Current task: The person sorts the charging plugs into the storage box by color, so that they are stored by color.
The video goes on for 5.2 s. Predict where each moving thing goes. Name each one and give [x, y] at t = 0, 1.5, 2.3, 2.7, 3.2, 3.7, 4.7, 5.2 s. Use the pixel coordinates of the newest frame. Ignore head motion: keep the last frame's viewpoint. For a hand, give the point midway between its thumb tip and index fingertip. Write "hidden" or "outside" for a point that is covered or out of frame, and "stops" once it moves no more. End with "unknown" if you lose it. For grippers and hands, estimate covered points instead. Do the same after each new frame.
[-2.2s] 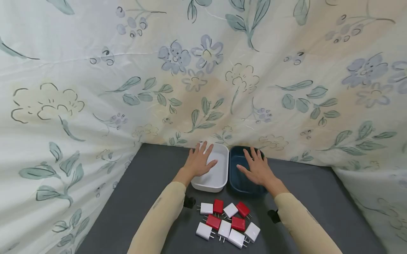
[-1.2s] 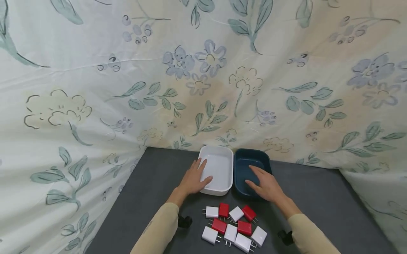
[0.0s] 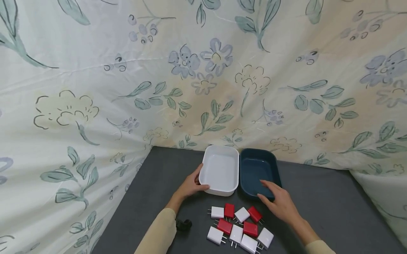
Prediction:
right hand: [261, 189] [262, 211] [258, 214] [258, 215] [258, 215] [259, 215] [260, 213] [261, 209]

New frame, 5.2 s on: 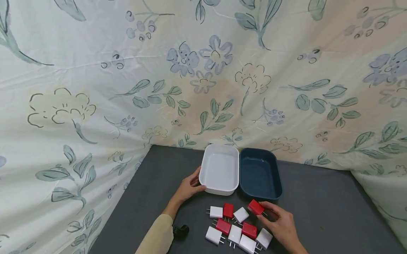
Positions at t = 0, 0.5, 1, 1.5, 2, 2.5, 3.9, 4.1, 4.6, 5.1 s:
red charging plug: [256, 207] [255, 205] [253, 200] [253, 197] [252, 191] [251, 186] [251, 174] [251, 174] [249, 188] [249, 188]
right hand: [260, 210] [259, 207] [258, 203] [256, 199] [257, 193] [256, 188] [256, 176] stops

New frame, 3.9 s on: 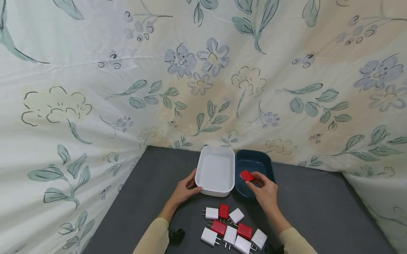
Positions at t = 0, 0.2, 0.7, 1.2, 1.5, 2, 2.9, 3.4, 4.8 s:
red charging plug: [247, 176] [247, 175] [245, 189] stops
right hand: [251, 178] [252, 177] [253, 174] [252, 177] [252, 179] [250, 186] [252, 198] [252, 204] [245, 226]

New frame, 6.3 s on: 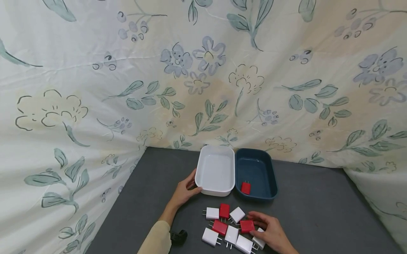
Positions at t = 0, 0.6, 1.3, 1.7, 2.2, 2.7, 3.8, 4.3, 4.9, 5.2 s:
red charging plug: [247, 226] [247, 226] [248, 226] [249, 223] [251, 218] [252, 213] [257, 201] [261, 195] [263, 191] [264, 188]
right hand: [250, 224] [250, 225] [251, 224] [252, 221] [255, 217] [256, 211] [262, 199] [267, 193] [269, 188] [270, 186]

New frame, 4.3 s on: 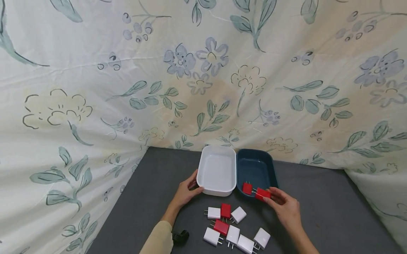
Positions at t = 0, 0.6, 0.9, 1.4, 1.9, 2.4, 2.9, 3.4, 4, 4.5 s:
red charging plug: [263, 195] [264, 191] [265, 188] [266, 185] [265, 184] [264, 191] stops
right hand: [269, 193] [270, 188] [271, 187] [273, 183] [273, 182] [276, 181] [277, 183] [274, 184] [270, 188] [264, 193]

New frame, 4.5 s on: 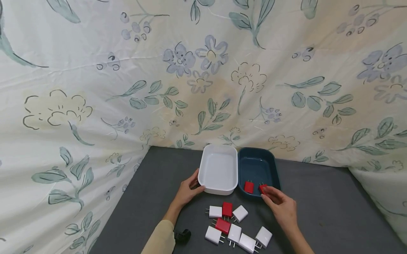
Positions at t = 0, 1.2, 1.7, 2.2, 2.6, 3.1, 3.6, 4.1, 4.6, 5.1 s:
white charging plug: [240, 212] [240, 212] [240, 212] [240, 212] [240, 213] [240, 215] [241, 216] [242, 216] [241, 208] [236, 203]
right hand: [265, 191] [248, 206] [244, 207] [242, 211] [240, 212] [243, 213] [244, 214] [245, 214] [245, 207] [241, 202]

